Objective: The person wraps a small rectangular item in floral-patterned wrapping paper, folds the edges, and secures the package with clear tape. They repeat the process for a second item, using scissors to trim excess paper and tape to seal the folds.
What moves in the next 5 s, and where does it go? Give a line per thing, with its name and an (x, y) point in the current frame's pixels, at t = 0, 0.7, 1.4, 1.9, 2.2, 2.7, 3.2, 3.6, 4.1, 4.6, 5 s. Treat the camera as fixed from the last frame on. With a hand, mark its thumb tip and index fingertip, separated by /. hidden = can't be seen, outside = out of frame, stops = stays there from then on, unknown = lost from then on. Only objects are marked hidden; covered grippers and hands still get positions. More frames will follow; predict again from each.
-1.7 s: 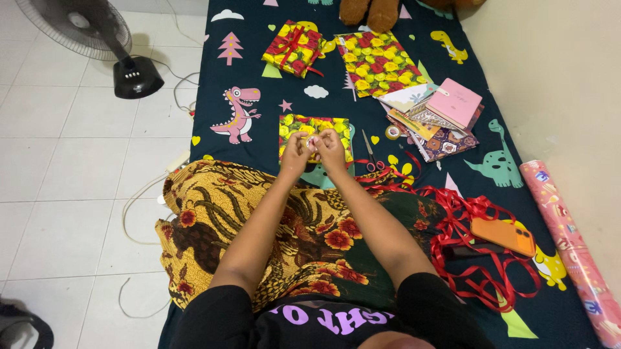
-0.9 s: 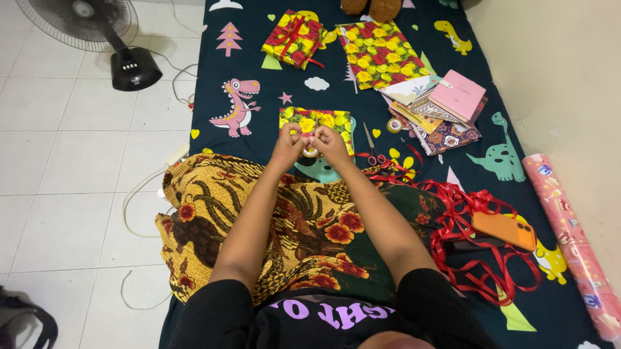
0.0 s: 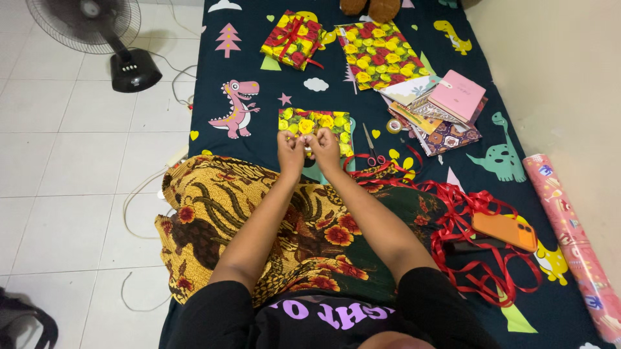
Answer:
left hand: (302, 138)/(295, 136) (315, 150)/(310, 134) (316, 156)/(301, 141) (302, 139)/(301, 134) (307, 145)/(301, 146) (311, 144)/(303, 143) (308, 145)/(307, 137) (305, 143)/(305, 139) (306, 144)/(303, 139) stops

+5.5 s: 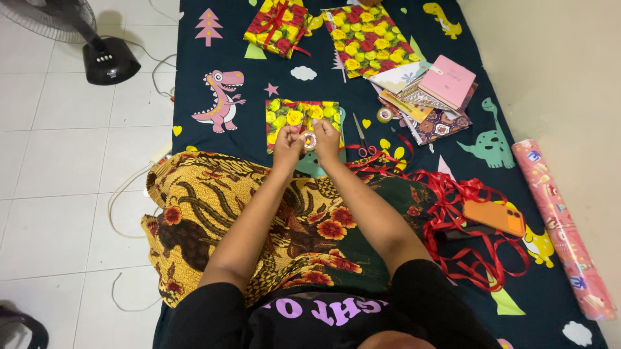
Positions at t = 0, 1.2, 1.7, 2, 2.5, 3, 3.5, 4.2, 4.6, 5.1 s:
small roll of clear tape: (309, 141) (306, 153) (304, 149) (306, 145) (304, 149) (302, 150) (304, 146) (305, 157) stops
left hand: (303, 137)/(298, 132) (307, 169)/(304, 146) (305, 161)/(298, 143) (306, 156)/(294, 147) (306, 159)/(296, 146) (304, 162)/(298, 144) (301, 154)/(291, 146) (300, 152)/(298, 130) (299, 150)/(295, 131) (298, 150)/(292, 130)
right hand: (315, 121)/(314, 131) (304, 148)/(304, 140) (302, 144)/(304, 139) (304, 140)/(306, 138) (303, 141)/(305, 139) (301, 144)/(302, 140) (304, 139)/(307, 135) (304, 154)/(308, 149) (303, 150)/(312, 149) (302, 148)/(308, 146)

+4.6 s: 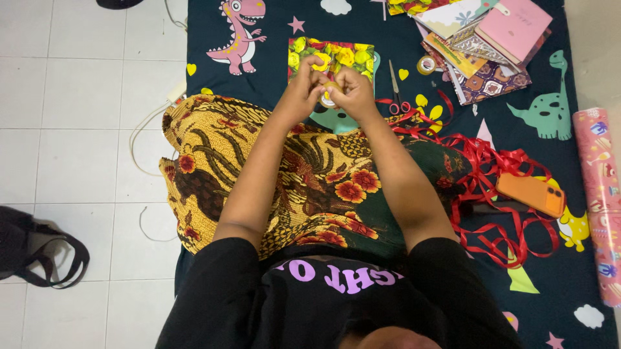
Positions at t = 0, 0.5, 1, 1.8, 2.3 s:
small roll of clear tape: (330, 95) (327, 93) (336, 84) (339, 80) (338, 78)
left hand: (324, 88)/(321, 64) (323, 88)/(318, 61) (330, 77)/(316, 53) (332, 72)/(319, 54) (331, 71)/(321, 54)
right hand: (328, 88)/(340, 88) (328, 86)/(335, 84) (339, 69)/(348, 71) (342, 63)/(350, 68) (342, 59)/(350, 70)

